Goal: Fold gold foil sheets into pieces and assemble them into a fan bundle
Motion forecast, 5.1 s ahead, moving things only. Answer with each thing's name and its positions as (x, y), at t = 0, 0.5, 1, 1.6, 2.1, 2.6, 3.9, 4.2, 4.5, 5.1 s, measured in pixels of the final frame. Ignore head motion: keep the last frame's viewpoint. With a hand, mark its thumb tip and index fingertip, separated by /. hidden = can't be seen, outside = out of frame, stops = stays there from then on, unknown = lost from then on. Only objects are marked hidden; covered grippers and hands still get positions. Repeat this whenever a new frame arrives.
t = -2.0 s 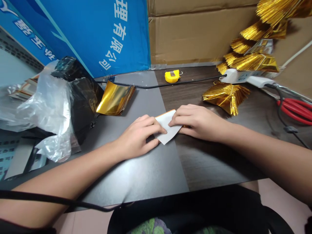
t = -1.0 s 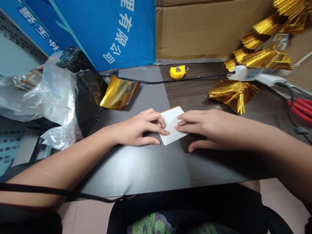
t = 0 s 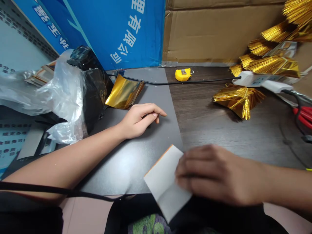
gold foil sheet with white back: (171, 182) (176, 141) (174, 128) (174, 120) (175, 120) (175, 120) (174, 103) (175, 105) stops
left hand: (158, 114)/(165, 117) (173, 121)/(163, 127) (167, 115)/(159, 118) (167, 110)/(156, 112) (169, 109)/(162, 114) (166, 111)/(161, 115) (162, 104)/(157, 109) (164, 103)/(157, 108) (165, 107)/(157, 107) (162, 106)/(161, 105)
right hand: (184, 179)/(183, 184) (177, 138)/(177, 129) (178, 119)/(179, 119) (182, 107)/(182, 110) (183, 107)/(186, 114) (182, 108)/(188, 114) (214, 92)/(178, 101) (179, 114)/(176, 102) (180, 113)/(180, 97) (186, 113)/(181, 103)

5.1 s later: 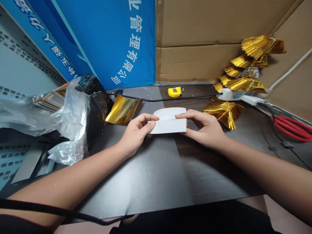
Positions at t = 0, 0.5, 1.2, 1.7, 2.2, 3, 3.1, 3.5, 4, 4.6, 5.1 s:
gold foil sheet with white back: (169, 122) (168, 128) (164, 132) (167, 139) stops
left hand: (158, 122)/(157, 121) (159, 126)/(158, 126) (157, 135)/(160, 134) (163, 148)/(169, 146) (164, 151)/(173, 148) (163, 151)/(172, 148) (163, 151)/(172, 149) (163, 151)/(173, 148) (163, 151)/(172, 151) (163, 151)/(172, 152) (162, 154)/(169, 156)
right hand: (180, 128)/(174, 120) (179, 130)/(172, 133) (176, 142)/(172, 140) (175, 142)/(168, 137) (175, 144)/(165, 132) stops

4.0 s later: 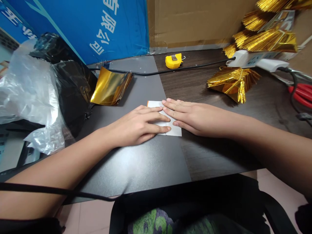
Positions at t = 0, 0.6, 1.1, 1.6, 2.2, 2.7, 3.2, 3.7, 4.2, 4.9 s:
gold foil sheet with white back: (165, 119) (165, 119) (165, 119) (164, 119) (163, 119) (164, 119) (163, 119) (163, 119) (171, 208) (172, 123)
left hand: (158, 132)/(169, 131) (158, 132)/(168, 132) (157, 135)/(165, 137) (158, 136)/(166, 136) (158, 136)/(166, 139) (158, 135)/(165, 140) (157, 136)/(165, 138) (157, 132)/(166, 132) (146, 103)/(152, 103) (140, 115)/(162, 113)
right hand: (173, 123)/(161, 110) (174, 123)/(162, 110) (173, 124)/(162, 109) (175, 124)/(162, 122) (172, 124)/(158, 116) (169, 112)/(162, 102) (169, 117)/(156, 110) (175, 140)/(157, 113) (183, 201)/(164, 196) (175, 119)/(168, 97)

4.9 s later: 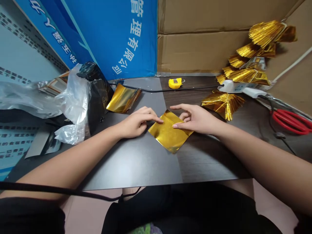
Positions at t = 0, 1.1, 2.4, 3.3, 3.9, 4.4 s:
gold foil sheet with white back: (171, 131) (175, 117) (162, 133) (168, 133) stops
left hand: (145, 122)/(163, 122) (145, 105)/(148, 98) (158, 124)/(152, 122) (159, 125)/(166, 111) (163, 127)/(167, 121) (166, 129)/(165, 126)
right hand: (173, 128)/(168, 110) (184, 117)/(180, 118) (168, 138)/(163, 138) (170, 140)/(161, 138) (168, 141)/(167, 134) (169, 140)/(167, 131)

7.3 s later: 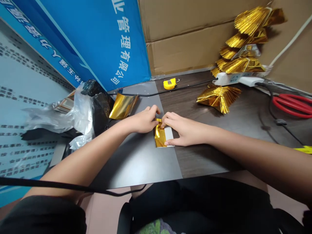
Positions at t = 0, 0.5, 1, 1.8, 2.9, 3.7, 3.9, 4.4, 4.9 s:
gold foil sheet with white back: (164, 134) (165, 135) (166, 133) (164, 108) (166, 128) (166, 129) stops
left hand: (157, 122)/(158, 116) (160, 124)/(155, 125) (162, 125)/(162, 119) (158, 111)/(151, 111) (170, 132)/(167, 129) stops
right hand: (166, 144)/(162, 131) (168, 145)/(165, 133) (171, 143)/(164, 132) (170, 109)/(171, 110) (171, 129)/(168, 132) (170, 130)/(170, 134) stops

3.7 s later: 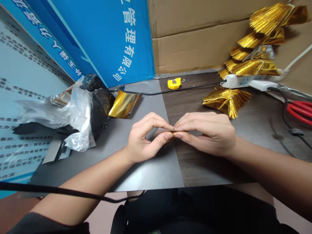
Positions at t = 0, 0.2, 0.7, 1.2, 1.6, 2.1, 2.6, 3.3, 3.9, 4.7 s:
gold foil sheet with white back: (171, 133) (171, 133) (171, 135) (171, 135) (171, 135) (165, 137) (166, 140) (162, 140) (162, 134) (156, 125)
left hand: (173, 136)/(173, 131) (173, 136)/(174, 132) (172, 135)/(173, 132) (173, 135)/(173, 132) (172, 135)/(173, 132) (167, 126)/(166, 126) (168, 123)/(165, 125) (167, 118)/(163, 122) (163, 114)/(159, 117) (154, 106)/(150, 109)
right hand: (175, 135)/(174, 139) (174, 136)/(174, 140) (174, 137)/(175, 140) (174, 136)/(175, 139) (174, 136)/(177, 139) (174, 131)/(175, 134) (178, 122)/(181, 132) (168, 131)/(182, 139) (161, 140)/(168, 144) (159, 140)/(167, 148)

